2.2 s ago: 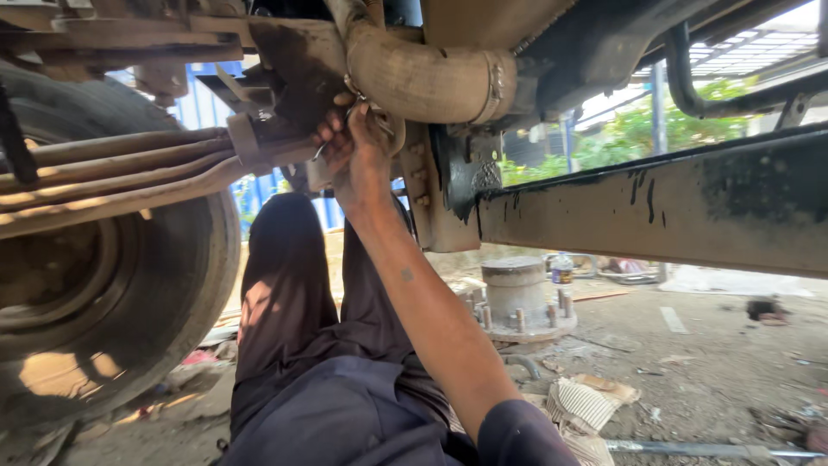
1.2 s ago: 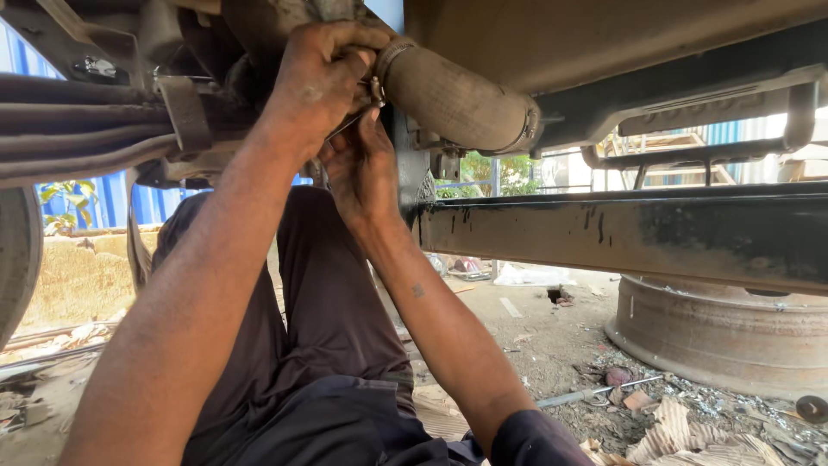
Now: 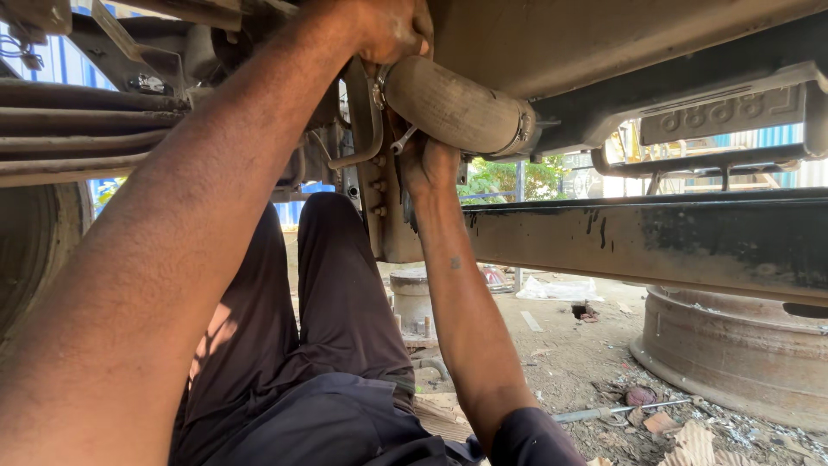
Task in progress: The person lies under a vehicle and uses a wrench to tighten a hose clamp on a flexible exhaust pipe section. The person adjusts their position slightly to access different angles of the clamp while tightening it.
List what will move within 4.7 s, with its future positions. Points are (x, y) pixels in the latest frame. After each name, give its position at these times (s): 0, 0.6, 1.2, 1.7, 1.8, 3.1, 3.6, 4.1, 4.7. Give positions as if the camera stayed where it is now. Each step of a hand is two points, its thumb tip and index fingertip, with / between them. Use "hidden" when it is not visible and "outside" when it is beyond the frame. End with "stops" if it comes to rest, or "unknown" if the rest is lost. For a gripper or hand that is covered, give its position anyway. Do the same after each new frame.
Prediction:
small steel wrench: (406, 136) (377, 144) (344, 154) (338, 132) (340, 133) (332, 140) (336, 152) (337, 149) (328, 139)
left hand: (402, 56)/(397, 56) (403, 47)/(399, 40) (367, 86)/(359, 77) (363, 94)/(366, 34) (364, 99)/(369, 35) (362, 115)/(361, 62) (356, 112)/(359, 58) (364, 108)/(370, 59) (366, 102)/(367, 50)
right hand: (436, 104)/(426, 91) (404, 128)/(392, 125) (373, 122)/(357, 125) (357, 117)/(348, 118) (357, 115)/(345, 120) (356, 116)/(330, 111) (356, 117)/(352, 124) (365, 122)/(348, 128) (364, 113)/(339, 106)

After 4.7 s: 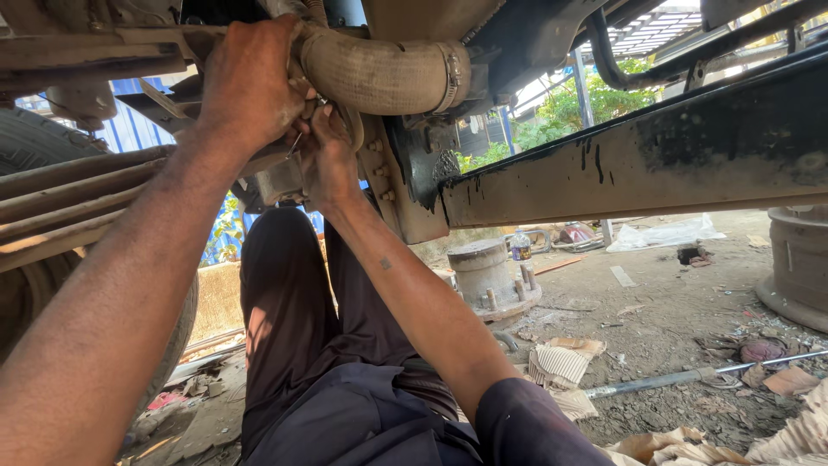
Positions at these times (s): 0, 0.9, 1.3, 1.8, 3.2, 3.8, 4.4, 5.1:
left hand: (315, 90)/(297, 34) (315, 98)/(296, 38) (319, 103)/(295, 40) (311, 93)/(295, 41) (318, 108)/(293, 39) (309, 93)/(294, 25) (311, 95)/(290, 22) (314, 103)/(292, 23)
right hand: (324, 102)/(299, 102) (316, 98)/(295, 106) (313, 103)/(302, 119) (324, 108)/(304, 107) (310, 111)/(294, 118) (323, 101)/(305, 109) (317, 102)/(294, 98) (312, 105)/(297, 114)

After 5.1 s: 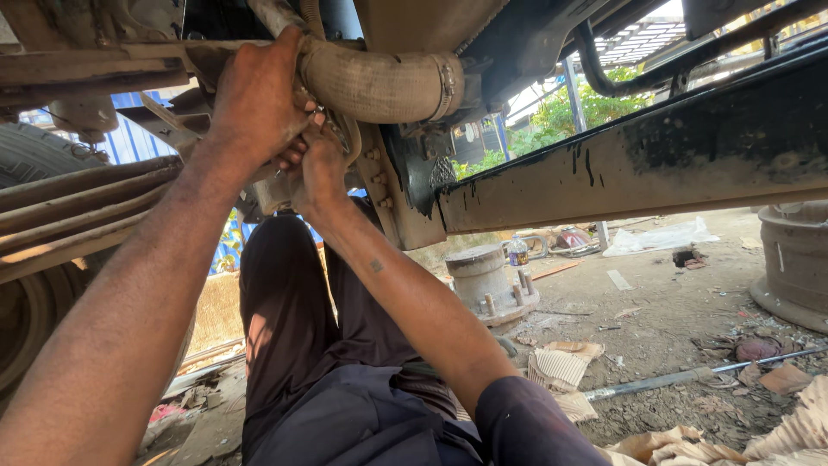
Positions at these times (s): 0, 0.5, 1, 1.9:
right hand: (312, 109)/(297, 119) (324, 110)/(308, 111) (322, 112)/(297, 110) (322, 112)/(302, 97)

